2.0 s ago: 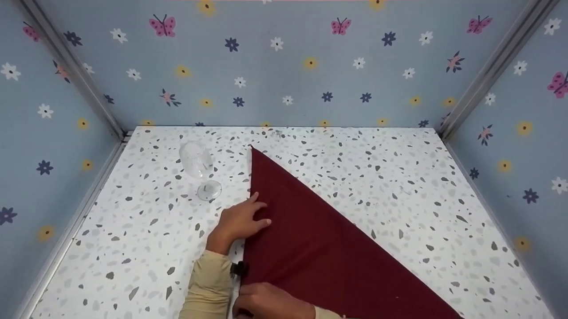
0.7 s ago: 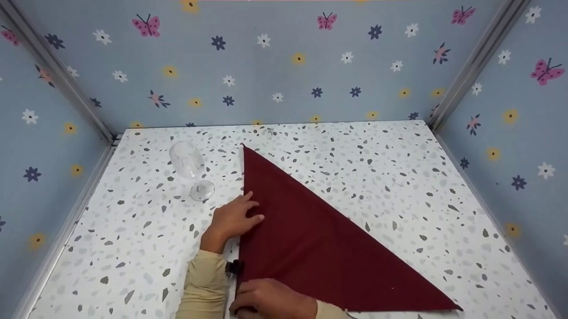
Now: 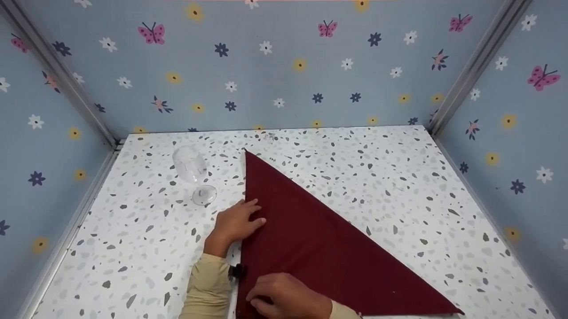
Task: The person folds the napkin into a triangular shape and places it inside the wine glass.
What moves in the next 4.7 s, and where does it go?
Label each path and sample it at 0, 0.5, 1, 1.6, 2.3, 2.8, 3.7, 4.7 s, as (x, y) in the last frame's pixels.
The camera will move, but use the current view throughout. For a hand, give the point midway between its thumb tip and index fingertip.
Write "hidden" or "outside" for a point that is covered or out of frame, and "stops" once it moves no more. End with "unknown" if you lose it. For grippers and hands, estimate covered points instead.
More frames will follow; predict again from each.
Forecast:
dark red cloth napkin: (309, 254) (309, 254) (309, 254) (309, 254) (309, 254) (309, 254) (311, 246) (314, 239)
right hand: (244, 299) (258, 282) (275, 263) (296, 244) (314, 234) (323, 235) (324, 228) (339, 219)

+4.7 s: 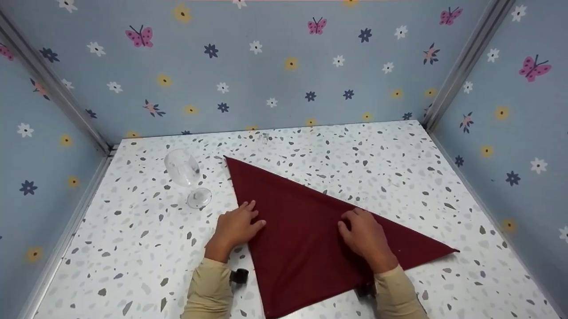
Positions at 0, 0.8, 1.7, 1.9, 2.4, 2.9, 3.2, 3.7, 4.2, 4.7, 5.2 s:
dark red cloth napkin: (311, 238) (312, 234) (313, 229) (313, 229) (313, 227) (314, 222) (315, 221) (315, 220) (315, 216) stops
right hand: (335, 217) (342, 217) (348, 215) (351, 215) (351, 216) (354, 211) (353, 211) (352, 217) (353, 214) stops

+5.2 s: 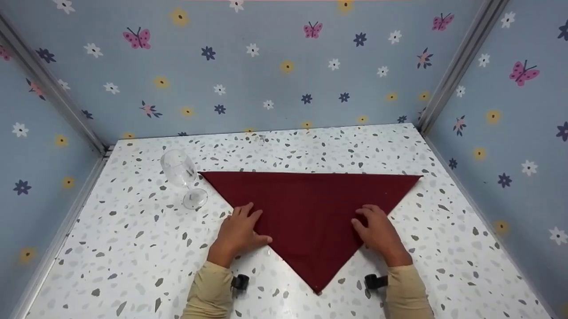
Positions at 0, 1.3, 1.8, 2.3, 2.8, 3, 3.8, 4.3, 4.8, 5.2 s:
dark red cloth napkin: (312, 213) (313, 209) (313, 209) (314, 206) (315, 204) stops
left hand: (260, 220) (261, 219) (259, 220) (261, 218) (263, 216) (265, 214) (273, 220) (288, 232) (297, 240) (305, 246)
right hand: (348, 211) (346, 215) (350, 214) (352, 213) (357, 210) (359, 210) (352, 223) (347, 237) (344, 243) (341, 246)

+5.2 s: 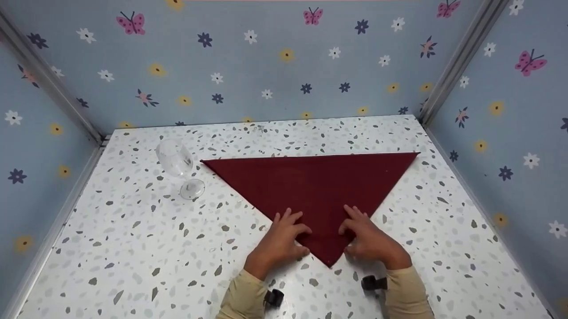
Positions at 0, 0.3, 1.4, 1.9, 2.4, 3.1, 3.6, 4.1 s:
left hand: (303, 237) (308, 242) (307, 230) (314, 233) stops
right hand: (338, 238) (336, 235) (324, 229) (323, 231) (325, 228) stops

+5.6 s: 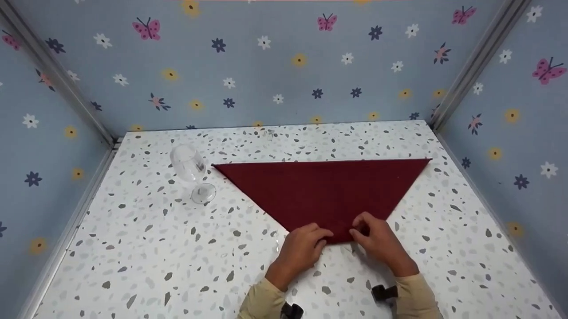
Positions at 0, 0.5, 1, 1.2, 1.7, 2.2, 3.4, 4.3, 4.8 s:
left hand: (323, 233) (322, 233) (321, 229) (318, 229) (312, 233) (310, 232) stops
right hand: (345, 226) (346, 232) (349, 227) (350, 226) (354, 228) (354, 227) (354, 229) (356, 226) (357, 225)

